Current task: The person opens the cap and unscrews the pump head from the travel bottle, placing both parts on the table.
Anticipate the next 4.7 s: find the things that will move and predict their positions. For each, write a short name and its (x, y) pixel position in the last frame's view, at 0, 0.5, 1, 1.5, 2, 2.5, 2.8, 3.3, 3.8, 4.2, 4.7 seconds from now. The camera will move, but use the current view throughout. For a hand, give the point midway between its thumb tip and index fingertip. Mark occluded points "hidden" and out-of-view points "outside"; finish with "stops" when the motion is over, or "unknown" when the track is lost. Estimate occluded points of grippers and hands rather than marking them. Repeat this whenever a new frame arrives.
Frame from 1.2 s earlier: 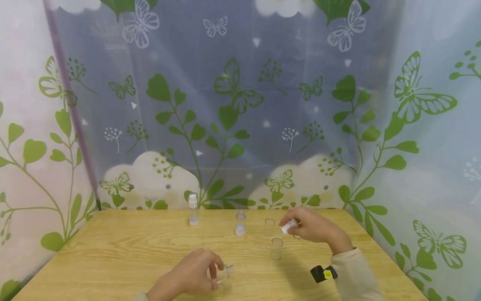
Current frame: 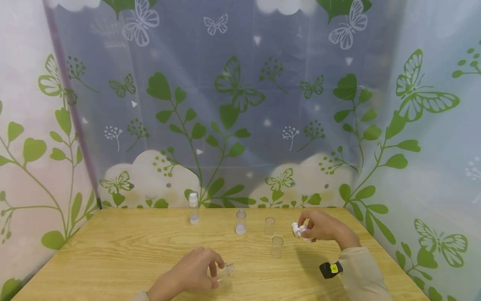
white pump head: (304, 232) (305, 240) (305, 246) (305, 252) stops
clear travel bottle body: (225, 272) (225, 272) (225, 272) (225, 271) (225, 271) (225, 271) (225, 271) (225, 271) (225, 270) (225, 265) (233, 244)
left hand: (221, 272) (222, 272) (222, 272) (222, 272) (222, 272) (222, 272) (222, 272) (222, 273) (222, 272) (224, 267) (235, 247)
right hand: (297, 227) (297, 235) (296, 237) (296, 242) (296, 243) (296, 244) (296, 244) (296, 244) (296, 242) (294, 235) (290, 232)

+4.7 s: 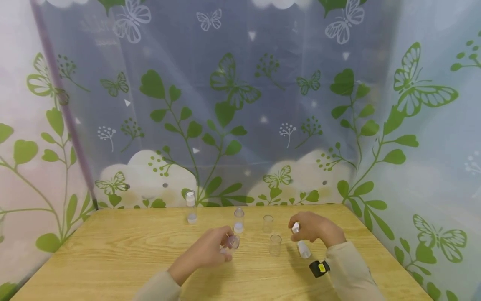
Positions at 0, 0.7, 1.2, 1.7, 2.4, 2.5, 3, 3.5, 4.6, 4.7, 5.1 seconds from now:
clear travel bottle body: (230, 244) (240, 239) stops
clear travel bottle body: (191, 214) (191, 214) (191, 214) (191, 214) (191, 214) (191, 214) (191, 214) (194, 213) (193, 235) (193, 240) (195, 255)
white pump head: (190, 201) (190, 201) (190, 201) (190, 201) (190, 201) (190, 201) (190, 201) (191, 201) (196, 218) (199, 222) (208, 239)
clear plastic cap: (190, 196) (190, 196) (190, 196) (190, 196) (190, 196) (190, 196) (190, 196) (190, 196) (197, 212) (200, 216) (212, 234)
left hand: (233, 246) (242, 237) (240, 236) (241, 236) (218, 229) (211, 227) (188, 218) (195, 213) (194, 231) (194, 237) (195, 253)
right hand: (288, 231) (285, 231) (282, 234) (280, 235) (269, 237) (268, 237) (266, 239) (268, 242) (267, 244) stops

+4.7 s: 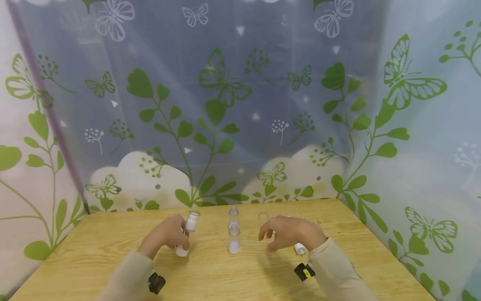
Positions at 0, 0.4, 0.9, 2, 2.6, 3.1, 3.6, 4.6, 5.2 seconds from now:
clear travel bottle body: (185, 242) (186, 259) (198, 272) (209, 284) (212, 282) (214, 285) (217, 285) stops
white pump head: (192, 223) (201, 240) (214, 258) (226, 272) (230, 271) (232, 272) stops
clear plastic cap: (193, 217) (205, 235) (219, 252) (233, 268) (236, 267) (239, 268) (241, 267) stops
left hand: (188, 238) (189, 255) (200, 270) (207, 280) (214, 278) (219, 280) stops
right hand: (262, 242) (262, 245) (259, 250) (253, 257) (251, 258) (247, 259) (242, 259) (237, 269) (236, 267)

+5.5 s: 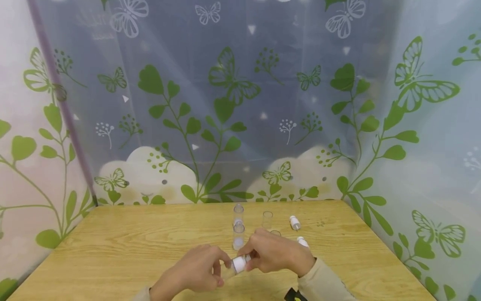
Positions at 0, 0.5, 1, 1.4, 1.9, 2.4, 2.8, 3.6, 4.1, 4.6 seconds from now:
clear travel bottle body: (225, 273) (226, 272) (225, 272) (224, 272) (224, 272) (219, 270) (213, 267) stops
white pump head: (240, 264) (239, 263) (239, 263) (238, 263) (238, 261) (234, 259) (230, 256) stops
clear plastic cap: (247, 259) (246, 259) (246, 258) (246, 258) (245, 256) (248, 249) (254, 252) (265, 253) (269, 249) (273, 249)
left hand: (226, 271) (226, 270) (225, 270) (224, 270) (224, 268) (221, 267) (216, 266) stops
right hand: (240, 260) (240, 260) (240, 260) (240, 259) (241, 258) (250, 245) (256, 250) (261, 253) (266, 248) (273, 250)

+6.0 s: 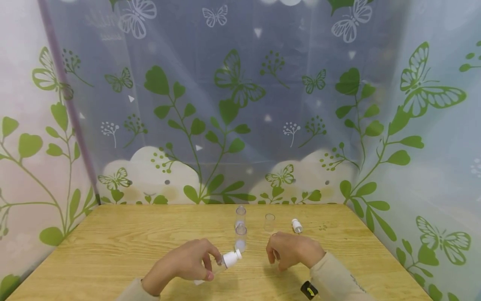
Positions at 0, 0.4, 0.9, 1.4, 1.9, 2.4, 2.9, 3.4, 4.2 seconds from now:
clear travel bottle body: (216, 268) (216, 268) (216, 270) (217, 270) (218, 271) (220, 274) (221, 277) (224, 279) (227, 282)
white pump head: (232, 258) (232, 260) (232, 261) (233, 262) (234, 263) (237, 266) (236, 269) (238, 272) (242, 274)
left hand: (218, 267) (218, 269) (219, 269) (220, 270) (220, 270) (222, 273) (223, 275) (223, 278) (227, 279)
right hand: (275, 261) (276, 263) (276, 264) (277, 265) (267, 259) (248, 256) (240, 262) (239, 265) (240, 272)

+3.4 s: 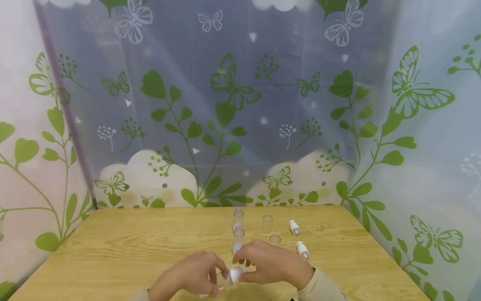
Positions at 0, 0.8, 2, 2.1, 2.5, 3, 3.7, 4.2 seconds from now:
right hand: (237, 267) (238, 274) (239, 279) (239, 279) (235, 272) (236, 268) (236, 270) (237, 272)

